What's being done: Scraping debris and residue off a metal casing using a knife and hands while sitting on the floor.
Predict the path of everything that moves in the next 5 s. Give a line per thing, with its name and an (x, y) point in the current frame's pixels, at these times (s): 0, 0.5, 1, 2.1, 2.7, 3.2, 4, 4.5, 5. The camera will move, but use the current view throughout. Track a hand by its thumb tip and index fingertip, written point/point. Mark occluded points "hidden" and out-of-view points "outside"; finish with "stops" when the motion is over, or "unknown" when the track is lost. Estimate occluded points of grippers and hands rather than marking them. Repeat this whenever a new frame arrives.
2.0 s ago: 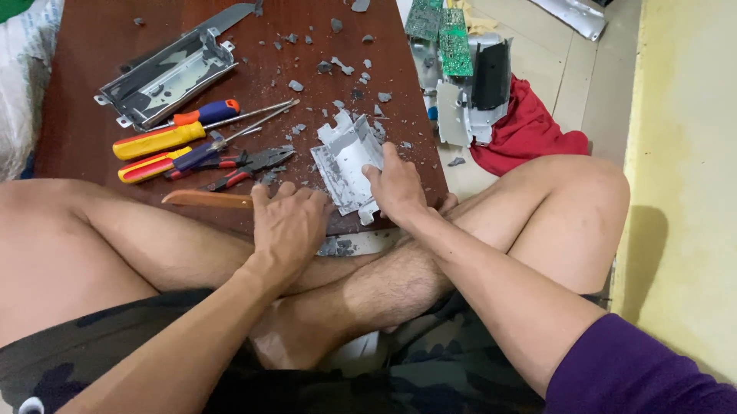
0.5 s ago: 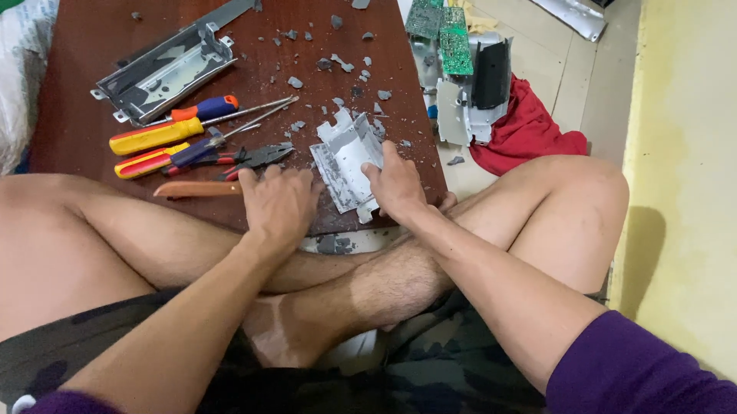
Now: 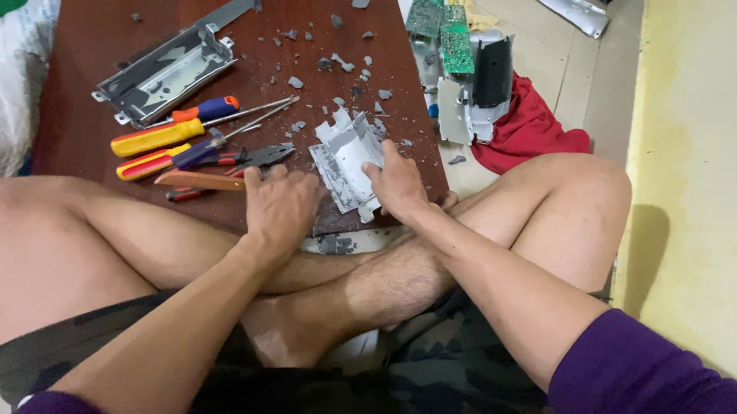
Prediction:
right hand: (366, 167)/(384, 152) (366, 168)/(383, 149) (366, 166)/(381, 149) (362, 167)/(375, 151) (354, 169)/(365, 159) (354, 168)/(367, 160) (352, 170)/(369, 155) (362, 168)/(378, 152) (355, 170)/(371, 156)

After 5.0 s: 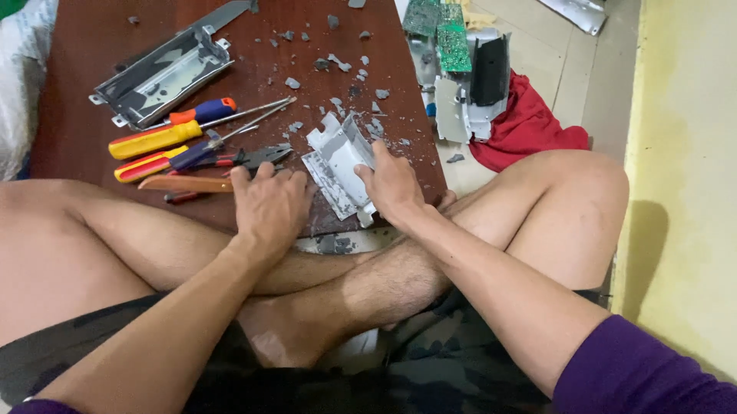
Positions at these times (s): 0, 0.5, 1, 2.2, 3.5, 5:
left hand: (312, 186)/(295, 193) (309, 183)/(292, 190) (309, 184)/(293, 193) (308, 180)/(291, 187) (294, 176)/(291, 182) (290, 179)/(292, 186)
right hand: (356, 170)/(371, 155) (358, 168)/(372, 153) (359, 168)/(374, 155) (350, 174)/(357, 162) (348, 186)/(364, 165) (349, 187)/(360, 172)

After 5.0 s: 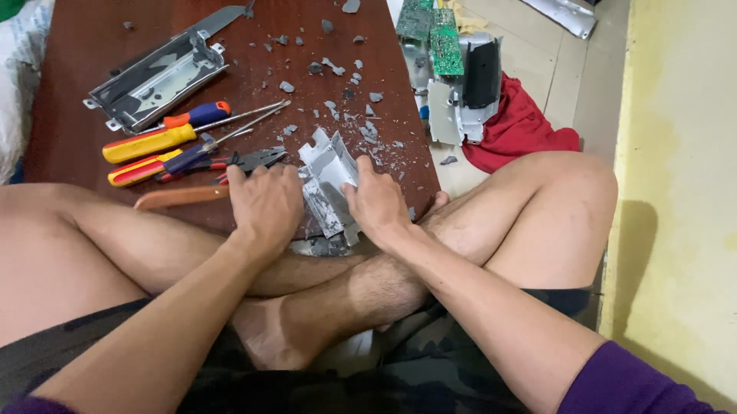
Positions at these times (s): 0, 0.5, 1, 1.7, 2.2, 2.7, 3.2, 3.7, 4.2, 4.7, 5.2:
wooden-handled knife: (219, 192) (226, 199) (219, 200) (222, 203) (226, 202) (227, 201) (229, 203) (219, 205) (221, 199) (232, 195) (242, 205)
left hand: (285, 182)/(288, 189) (297, 200)/(298, 208) (297, 189)/(286, 196) (300, 191)/(289, 200) (302, 195)/(293, 205) (302, 203)/(295, 210) (300, 208)/(298, 215) (295, 194)/(286, 201) (296, 187)/(287, 194) (308, 203)/(301, 206) (315, 214)/(307, 225)
right hand: (344, 190)/(356, 174) (343, 192)/(357, 176) (343, 190)/(358, 177) (340, 193)/(358, 174) (342, 192)/(361, 173) (343, 190)/(360, 173) (342, 189)/(361, 172) (343, 189)/(362, 172) (341, 189)/(362, 168) (347, 185)/(366, 172) (351, 182)/(370, 165)

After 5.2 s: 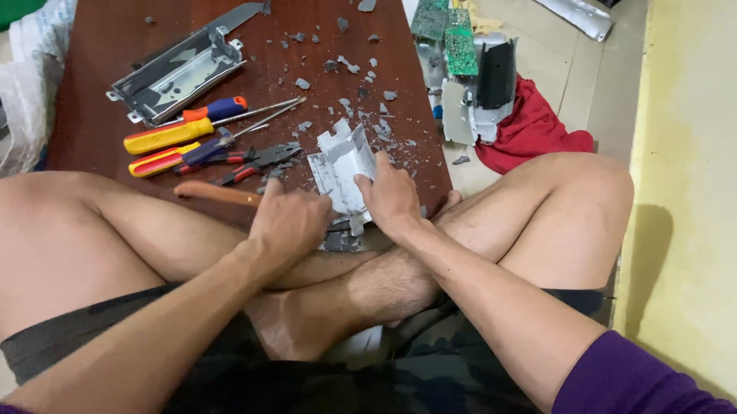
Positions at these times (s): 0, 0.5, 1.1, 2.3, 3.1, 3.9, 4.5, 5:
bent silver metal casing: (344, 173) (342, 173) (339, 167) (360, 159) (338, 204) stops
wooden-handled knife: (250, 200) (242, 193) (244, 202) (226, 197) (229, 182) (239, 196) (238, 190) (240, 183)
left hand: (322, 211)/(314, 221) (315, 204)/(307, 217) (311, 205)/(311, 215) (310, 189)/(299, 192) (308, 169)/(303, 177) (309, 173)/(302, 180) (310, 167)/(302, 174) (314, 173)/(309, 180)
right hand: (359, 179)/(379, 162) (353, 179)/(372, 162) (353, 178)/(368, 166) (357, 182)/(366, 196) (350, 207)/(361, 200) (345, 201)/(356, 203) stops

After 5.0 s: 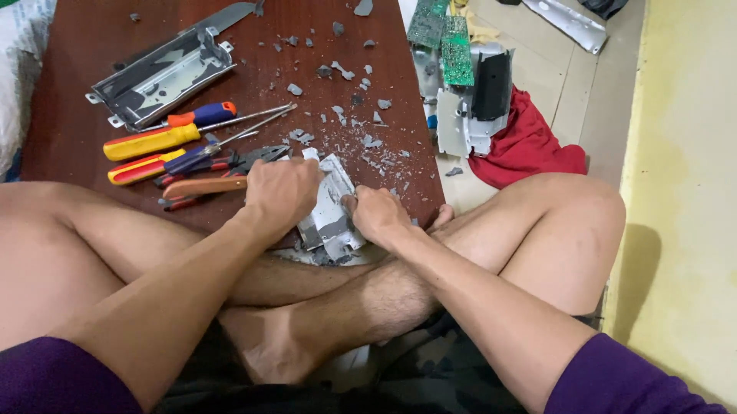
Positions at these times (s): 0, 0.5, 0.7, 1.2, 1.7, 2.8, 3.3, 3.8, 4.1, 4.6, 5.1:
bent silver metal casing: (329, 207) (328, 210) (327, 208) (329, 209) (328, 208) (381, 186) (387, 173) (383, 155) (379, 151) (374, 149) (373, 148)
wooden-handled knife: (237, 183) (241, 188) (239, 193) (237, 186) (245, 197) (220, 204) stops
dark blue-handled screwdriver: (220, 144) (220, 144) (220, 144) (220, 144) (220, 144) (254, 151) (287, 210) (347, 232) (362, 231) (365, 215) (359, 224)
left hand: (311, 175)/(306, 183) (322, 183)/(311, 186) (313, 166)/(300, 177) (317, 168)/(303, 177) (317, 170)/(305, 178) (234, 157)/(225, 150) (284, 213)/(276, 205) (323, 245)/(332, 219) (332, 236)/(337, 220) (342, 235)/(342, 217) (352, 267)/(332, 228)
right hand: (344, 202)/(353, 208) (340, 203)/(352, 211) (341, 201)/(352, 208) (339, 203)/(349, 209) (338, 202)/(349, 210) (338, 190)/(329, 220) (390, 179)/(404, 184) (386, 181)/(403, 171) (374, 182)/(390, 169) (366, 187)/(376, 188) (361, 186)/(371, 191)

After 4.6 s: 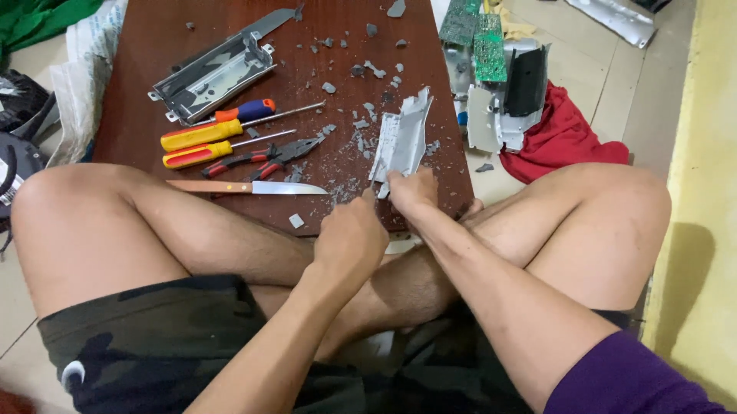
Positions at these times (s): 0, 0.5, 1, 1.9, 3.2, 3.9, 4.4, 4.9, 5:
dark blue-handled screwdriver: (372, 187) (364, 196) (377, 182) (385, 147) (383, 181) (384, 204) (379, 201) (386, 183) hidden
left hand: (366, 223)/(367, 205) (375, 254)/(357, 216) (379, 236)/(370, 199) (378, 186)/(376, 161) (376, 221)/(373, 192) (377, 249)/(374, 217) (365, 248)/(371, 211) (372, 228)/(377, 192) (368, 200)/(375, 174)
right hand: (393, 177)/(404, 179) (388, 177)/(398, 181) (396, 169)/(411, 178) (388, 175)/(408, 178) (400, 175)/(414, 178) (400, 179)/(415, 183) stops

